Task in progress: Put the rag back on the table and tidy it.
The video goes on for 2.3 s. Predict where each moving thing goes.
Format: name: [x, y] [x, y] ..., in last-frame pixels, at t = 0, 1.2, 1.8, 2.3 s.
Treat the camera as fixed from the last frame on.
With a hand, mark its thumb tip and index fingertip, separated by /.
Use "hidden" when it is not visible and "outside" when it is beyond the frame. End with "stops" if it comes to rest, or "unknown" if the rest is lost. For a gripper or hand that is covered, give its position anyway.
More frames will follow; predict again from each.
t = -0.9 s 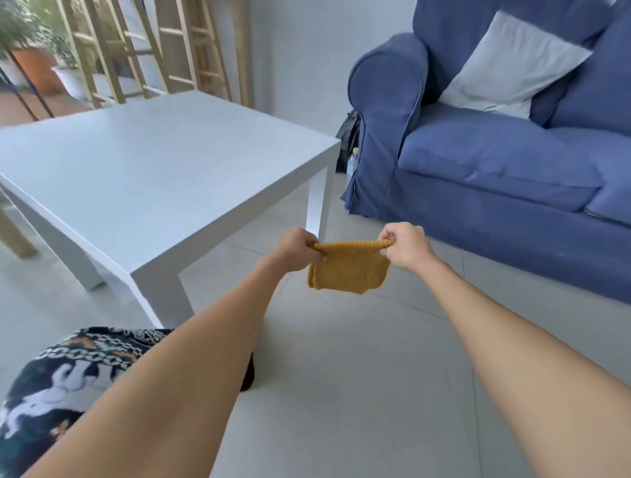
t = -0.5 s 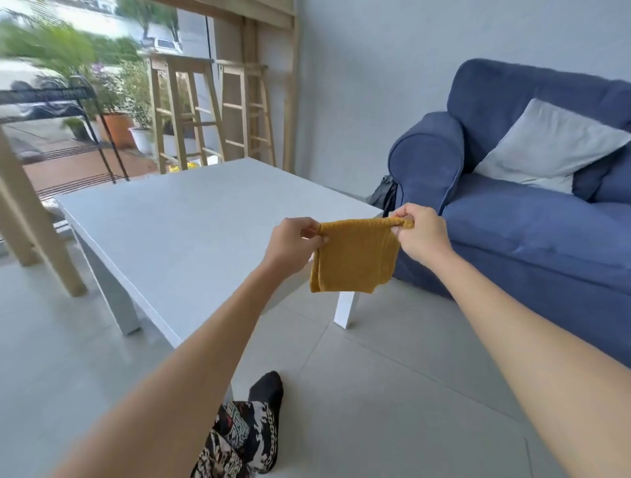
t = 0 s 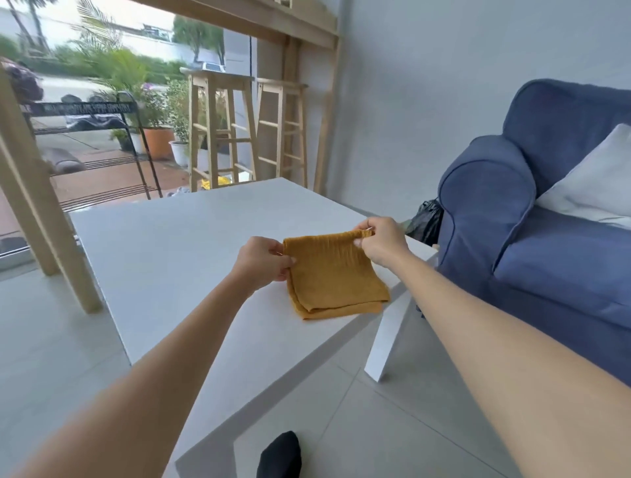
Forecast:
mustard yellow rag: [334, 276] [324, 274] [324, 276] [320, 278]
left hand: [292, 258]/[290, 258] [308, 280]/[309, 282] [307, 283]/[301, 292] [318, 282]/[291, 257]
right hand: [355, 241]/[353, 232] [346, 289]/[347, 281] [378, 285]/[351, 274] [336, 268]/[330, 252]

